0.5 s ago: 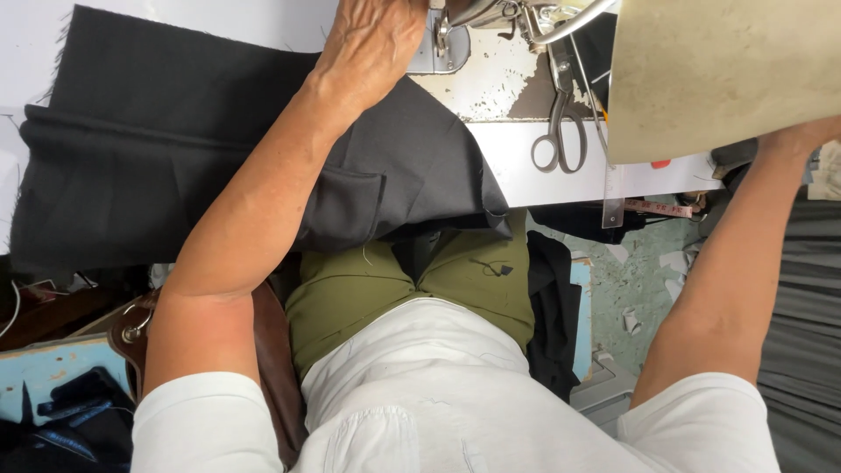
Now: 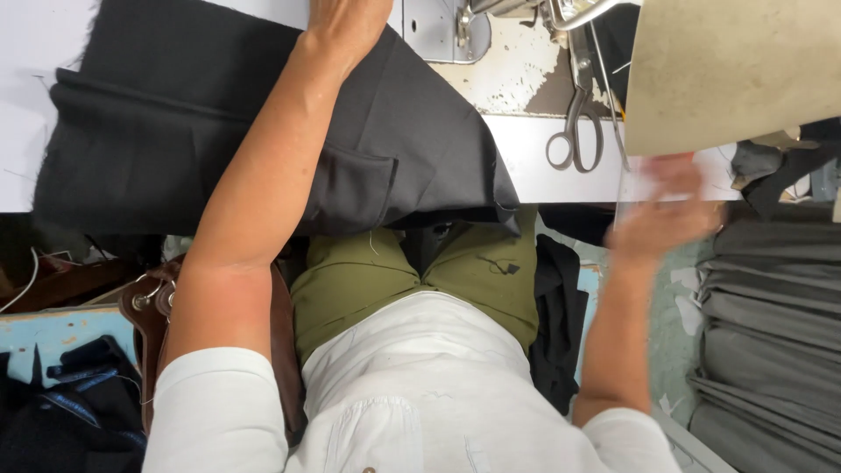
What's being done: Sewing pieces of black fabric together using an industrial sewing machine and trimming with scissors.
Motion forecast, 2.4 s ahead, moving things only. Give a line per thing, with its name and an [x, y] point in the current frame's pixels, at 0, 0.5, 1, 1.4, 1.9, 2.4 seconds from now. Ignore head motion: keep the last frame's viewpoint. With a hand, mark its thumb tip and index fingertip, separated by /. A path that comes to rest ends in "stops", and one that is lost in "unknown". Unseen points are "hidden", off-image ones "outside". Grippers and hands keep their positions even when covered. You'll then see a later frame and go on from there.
black fabric piece: [288, 140] [304, 150] [359, 115] [399, 117] [392, 115] [430, 132]
right hand: [681, 173]/[651, 168] [497, 124]/[477, 89] [548, 75]/[512, 21] [431, 145]/[449, 99] [425, 171]/[461, 95] [641, 177]/[645, 162]

